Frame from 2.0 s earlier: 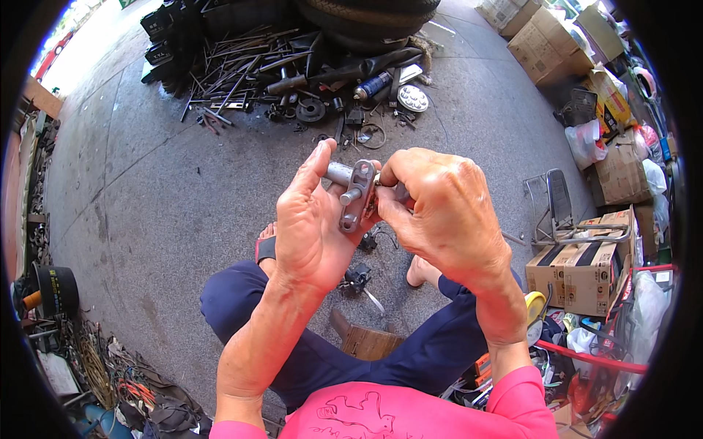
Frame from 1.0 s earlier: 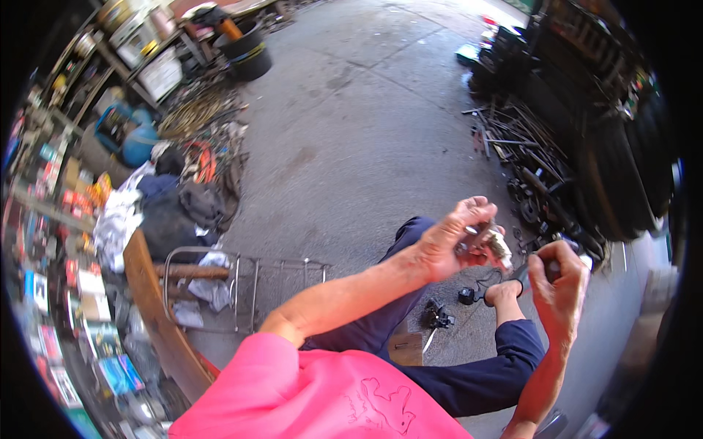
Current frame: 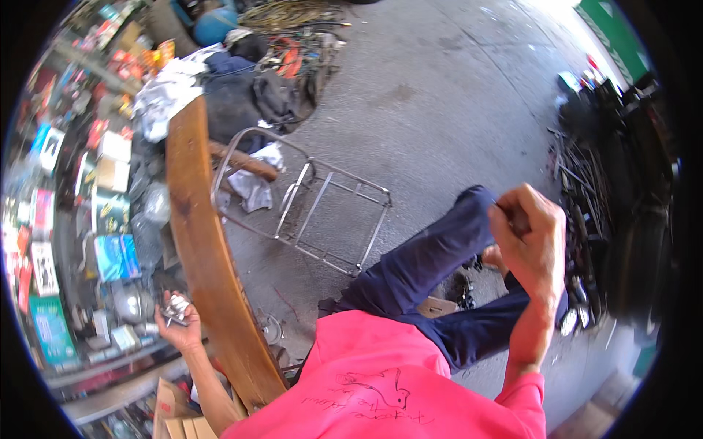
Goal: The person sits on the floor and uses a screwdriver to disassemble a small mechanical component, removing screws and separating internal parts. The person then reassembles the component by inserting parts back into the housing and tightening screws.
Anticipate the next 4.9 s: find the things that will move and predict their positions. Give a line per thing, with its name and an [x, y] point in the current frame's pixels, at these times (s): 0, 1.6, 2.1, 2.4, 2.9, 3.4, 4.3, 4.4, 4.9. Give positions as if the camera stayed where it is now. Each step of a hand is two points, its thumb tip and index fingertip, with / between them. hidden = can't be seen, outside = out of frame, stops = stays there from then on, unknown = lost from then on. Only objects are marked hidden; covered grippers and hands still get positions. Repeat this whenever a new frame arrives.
grey metal lock housing: [172, 312] [564, 193] [563, 196] [578, 198] [572, 222] [586, 246] [577, 249] stops
white plastic switch cover: [180, 304] [570, 216] [565, 220] [583, 220] [577, 240] [591, 264] [582, 266] stops
red-handled screwdriver: [518, 222] hidden hidden hidden [632, 314] [607, 329] [604, 339] [603, 340] [620, 333]
small screw: hidden [562, 203] [561, 206] [576, 208] [581, 231] [585, 254] [576, 258] stops
left hand: [155, 306]/[164, 292] [579, 176]/[575, 194] [577, 179]/[573, 197] [592, 182]/[588, 200] [588, 207]/[580, 234] [599, 227]/[594, 247] [594, 236]/[586, 252] [592, 235]/[586, 258] [590, 230]/[585, 262]
right hand: [500, 213]/[509, 212] [452, 288]/[452, 288] [469, 272]/[470, 272] [490, 274]/[491, 278] [654, 313]/[651, 307] [635, 340]/[632, 327] [608, 296]/[609, 290] [630, 337]/[631, 329] unknown

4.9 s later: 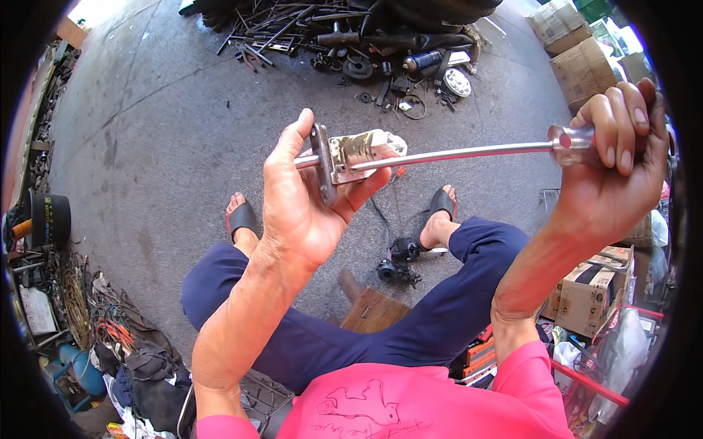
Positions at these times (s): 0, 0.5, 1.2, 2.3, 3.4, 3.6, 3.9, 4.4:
white plastic switch cover: [366, 149] [372, 148] [348, 142] [349, 141] [352, 148] stops
red-handled screwdriver: [569, 145] [561, 143] [536, 136] [538, 131] [538, 135] [537, 131] [539, 133] [539, 138]
small screw: [341, 168] [346, 167] [323, 162] [326, 162] stops
left hand: [302, 114]/[366, 137] [309, 114]/[374, 137] [286, 113]/[341, 129] [287, 113]/[344, 129] [292, 116]/[350, 136] stops

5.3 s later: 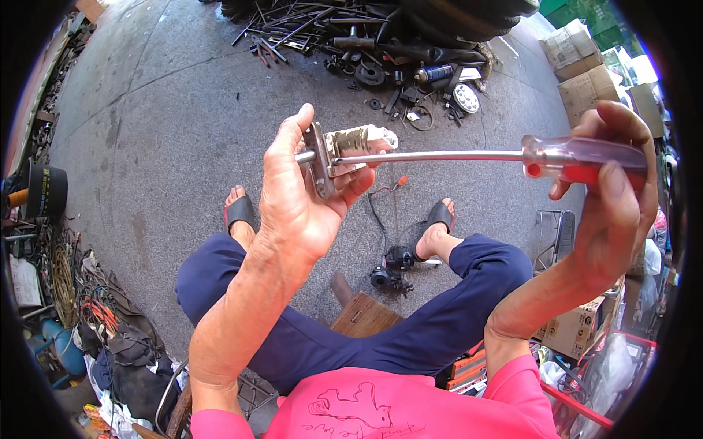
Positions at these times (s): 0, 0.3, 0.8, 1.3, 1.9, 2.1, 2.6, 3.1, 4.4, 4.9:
grey metal lock housing: [320, 159] [323, 156] [330, 155] [341, 160] [340, 159] [334, 155] [256, 140] [232, 165] [409, 149] [403, 205]
white plastic switch cover: [360, 143] [363, 140] [372, 142] [379, 144] [377, 143] [366, 143] [299, 112] [278, 144] [449, 130] [427, 161]
red-handled screwdriver: [548, 157] [561, 157] [589, 223] [518, 205] [428, 187] [402, 182] hidden hidden [498, 169] [488, 202]
small screw: [336, 161] [339, 158] [348, 159] [354, 160] [362, 162] [364, 162] hidden hidden hidden hidden
left hand: [302, 110]/[359, 131] [304, 104]/[363, 127] [317, 99]/[360, 123] [330, 106]/[337, 122] [328, 108]/[338, 128] [317, 102]/[342, 125] [231, 101]/[294, 103] [204, 126]/[258, 125] [367, 114]/[381, 109] [443, 174]/[395, 168]
right hand: [609, 143]/[596, 97] [631, 147]/[617, 108] [652, 202]/[641, 158] [372, 184]/[366, 164] [370, 180]/[368, 163] [376, 172]/[376, 157] [353, 178]/[358, 177] [343, 222]/[348, 221] [455, 156]/[462, 105] [440, 192]/[446, 134]

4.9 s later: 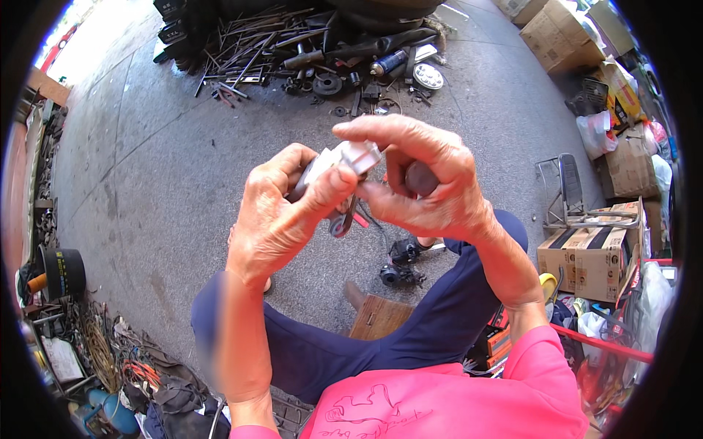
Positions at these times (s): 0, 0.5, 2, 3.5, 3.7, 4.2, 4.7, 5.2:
grey metal lock housing: [335, 209] [323, 202] [287, 181] [308, 209] [330, 236] [345, 250] [330, 202] [329, 211]
white plastic switch cover: [346, 160] [306, 146] [252, 157] [264, 170] [299, 187] [352, 206] [329, 240] [310, 231]
red-handled screwdriver: [422, 179] [382, 217] [438, 122] [396, 151] [410, 147] [407, 198] [392, 300] [406, 263]
left hand: [355, 169]/[330, 175] [272, 136]/[311, 158] [234, 147]/[286, 150] [224, 166]/[305, 164] [251, 172]/[340, 195] [301, 158]/[345, 178] [306, 158]/[345, 181] [281, 167]/[332, 185]
right hand: [373, 185]/[349, 130] [327, 240]/[348, 222] [439, 84]/[412, 80] [360, 174]/[365, 144] [369, 171]/[361, 133] [347, 250]/[346, 180] [354, 296]/[346, 251] [361, 237]/[361, 210]

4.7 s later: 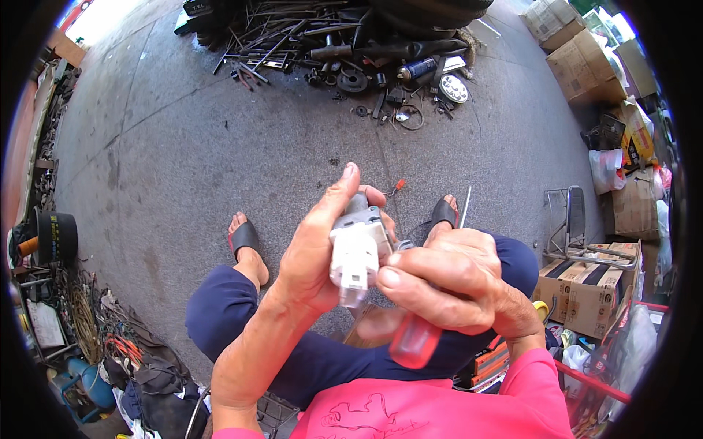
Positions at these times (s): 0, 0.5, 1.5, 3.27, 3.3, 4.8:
grey metal lock housing: [360, 217] [356, 225] [349, 215] [311, 205] [311, 205] [293, 216]
white plastic switch cover: [355, 258] [332, 244] [385, 219] [424, 168] [423, 170] hidden
red-handled screwdriver: [420, 331] [440, 297] [448, 217] [434, 216] [434, 217] hidden
metal pin with spring: hidden hidden hidden [316, 178] [317, 178] [300, 198]
left hand: [342, 166]/[378, 197] [310, 171]/[363, 198] [301, 169]/[342, 193] [268, 168]/[315, 179] [267, 169]/[313, 179] [247, 183]/[295, 193]
right hand: [375, 319]/[387, 283] [393, 261]/[405, 240] [371, 239]/[390, 202] [442, 142]/[391, 146] [440, 142]/[388, 146] [362, 256]/[369, 265]

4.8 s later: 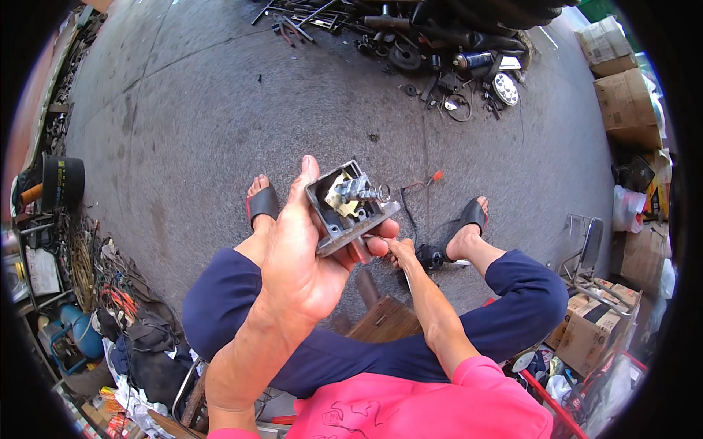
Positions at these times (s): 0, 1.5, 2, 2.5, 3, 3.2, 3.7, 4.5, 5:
grey metal lock housing: [348, 211] [410, 207] [431, 222] [435, 236] [436, 242] [436, 245] [441, 251] [451, 258] [448, 274]
red-handled screwdriver: hidden [488, 243] [506, 239] [491, 244] [488, 241] [491, 243] [509, 228] [505, 220] [502, 217]
metal pin with spring: [360, 191] [435, 197] [460, 210] [461, 222] [457, 228] [461, 232] [473, 227] [474, 222] [470, 226]
left hand: [293, 160]/[355, 185] [367, 158]/[414, 176] [398, 173]/[443, 195] [411, 187]/[449, 214] [416, 197]/[445, 221] [419, 208]/[442, 220] [424, 216]/[446, 222] [428, 221]/[449, 228] [441, 244]/[450, 238]
right hand: [383, 241]/[388, 252] [449, 236]/[448, 198] [469, 223]/[473, 201] [462, 237]/[469, 217] [464, 251]/[469, 222] [462, 242]/[469, 229] [472, 237]/[475, 226] [467, 233]/[476, 218] [459, 246]/[472, 228]

